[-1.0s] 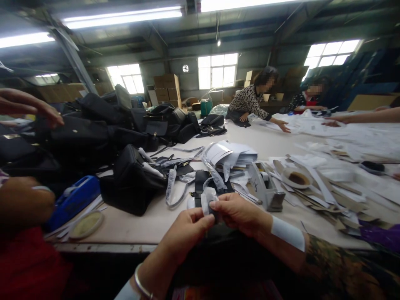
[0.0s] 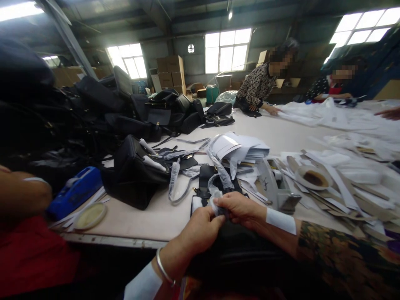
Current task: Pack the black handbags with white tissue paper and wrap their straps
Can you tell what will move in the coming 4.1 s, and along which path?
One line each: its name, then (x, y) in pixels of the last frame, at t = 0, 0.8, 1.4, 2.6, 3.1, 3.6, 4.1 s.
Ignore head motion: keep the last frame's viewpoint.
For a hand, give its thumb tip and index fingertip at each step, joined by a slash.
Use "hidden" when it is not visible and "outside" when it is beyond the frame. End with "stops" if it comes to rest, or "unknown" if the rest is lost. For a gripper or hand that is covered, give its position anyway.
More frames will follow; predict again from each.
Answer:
plastic-wrapped coiled handbag strap: (216, 204) (218, 247) (220, 257) (218, 250) (222, 253) (219, 251) (216, 252)
left hand: (223, 216)/(226, 223) (213, 265)/(219, 269) (220, 262)/(217, 256) (217, 261)/(211, 245) (222, 257)/(225, 265) (219, 244)/(223, 264) (215, 246)/(220, 264)
right hand: (211, 201)/(221, 206) (225, 236)/(229, 249) (213, 257)/(214, 266) (220, 262)/(212, 261) (223, 264)/(222, 278) (223, 268)/(227, 286) (227, 289)/(218, 289)

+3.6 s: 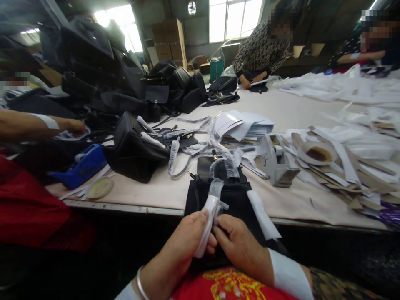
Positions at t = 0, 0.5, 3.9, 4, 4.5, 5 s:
plastic-wrapped coiled handbag strap: (211, 214) (209, 214) hidden (209, 203) stops
narrow cardboard strip: hidden hidden (268, 186) (263, 183) (253, 170) (281, 204)
right hand: (214, 227)/(218, 240) (218, 242)/(209, 242) (291, 200)/(285, 197) (280, 198)/(278, 195) (255, 178)/(258, 182) (267, 176)/(266, 177)

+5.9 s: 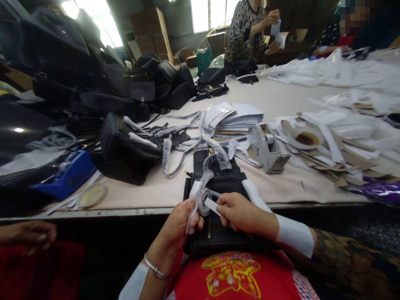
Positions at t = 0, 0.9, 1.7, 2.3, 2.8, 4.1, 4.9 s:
plastic-wrapped coiled handbag strap: (199, 200) (204, 204) (204, 204) (202, 210) (199, 206) (198, 208) (200, 205)
narrow cardboard strip: (212, 206) (221, 220) (220, 215) hidden hidden hidden hidden
left hand: (196, 197)/(199, 212) (208, 213)/(210, 224) (205, 209)/(210, 223) (212, 216)/(213, 231) (213, 215)/(217, 217) (213, 211)/(218, 229) (213, 211)/(219, 226)
right hand: (216, 209)/(218, 214) (209, 214)/(208, 213) (220, 203)/(211, 210) (204, 215)/(206, 217) (201, 210)/(207, 219) (208, 213)/(208, 212) (212, 215)/(213, 216)

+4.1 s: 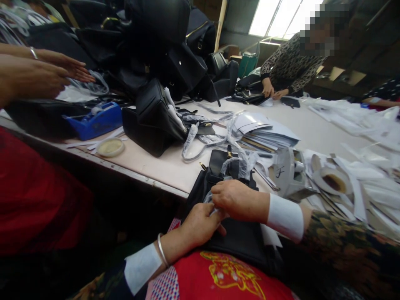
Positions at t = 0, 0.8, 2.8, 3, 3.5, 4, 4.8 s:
plastic-wrapped coiled handbag strap: (211, 201) (213, 199) hidden (221, 202) (217, 201) stops
right hand: (220, 209)/(220, 208) (223, 213)/(223, 214) (314, 194)/(311, 201) (302, 196)/(303, 205) (224, 208)/(227, 222) (218, 203)/(227, 219) (220, 209)/(222, 216)

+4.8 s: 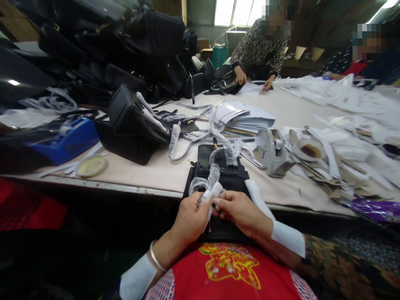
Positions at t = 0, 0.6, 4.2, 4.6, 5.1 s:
white tissue paper sheet: hidden hidden (378, 272) (251, 158) (270, 177)
left hand: (212, 199)/(213, 202) (203, 192)/(209, 204) (279, 183)/(276, 158) (225, 148)/(218, 153) (212, 183)/(205, 175)
right hand: (211, 200)/(215, 206) (208, 197)/(210, 203) outside (383, 146)/(292, 141) (292, 183)/(285, 183)

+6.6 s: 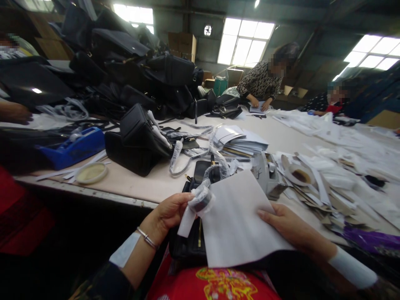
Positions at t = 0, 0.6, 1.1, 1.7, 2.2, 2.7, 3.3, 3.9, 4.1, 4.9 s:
plastic-wrapped coiled handbag strap: (200, 200) (205, 205) (205, 208) (203, 207) (199, 214) (199, 214) (199, 214) (205, 211) (206, 209) (209, 214)
white tissue paper sheet: (239, 221) (228, 218) (231, 219) (226, 215) (220, 216) (221, 216) (219, 215) (219, 215) (217, 213) (224, 227)
left hand: (197, 198)/(201, 201) (201, 203)/(202, 202) (200, 205)/(200, 206) (198, 202)/(197, 204) (179, 221)/(176, 233) (173, 245)/(178, 241) (173, 244)/(182, 243) (171, 237)/(174, 241) (166, 234)/(171, 237) (215, 202)/(222, 191)
right hand: (255, 213)/(251, 214) (234, 250)/(225, 228) (210, 250)/(204, 249) (191, 232)/(191, 232) (192, 249)/(187, 247) (197, 251)/(184, 249) (203, 258)/(201, 262) (185, 239)/(186, 242) (186, 241)/(187, 243) (251, 223)/(242, 218)

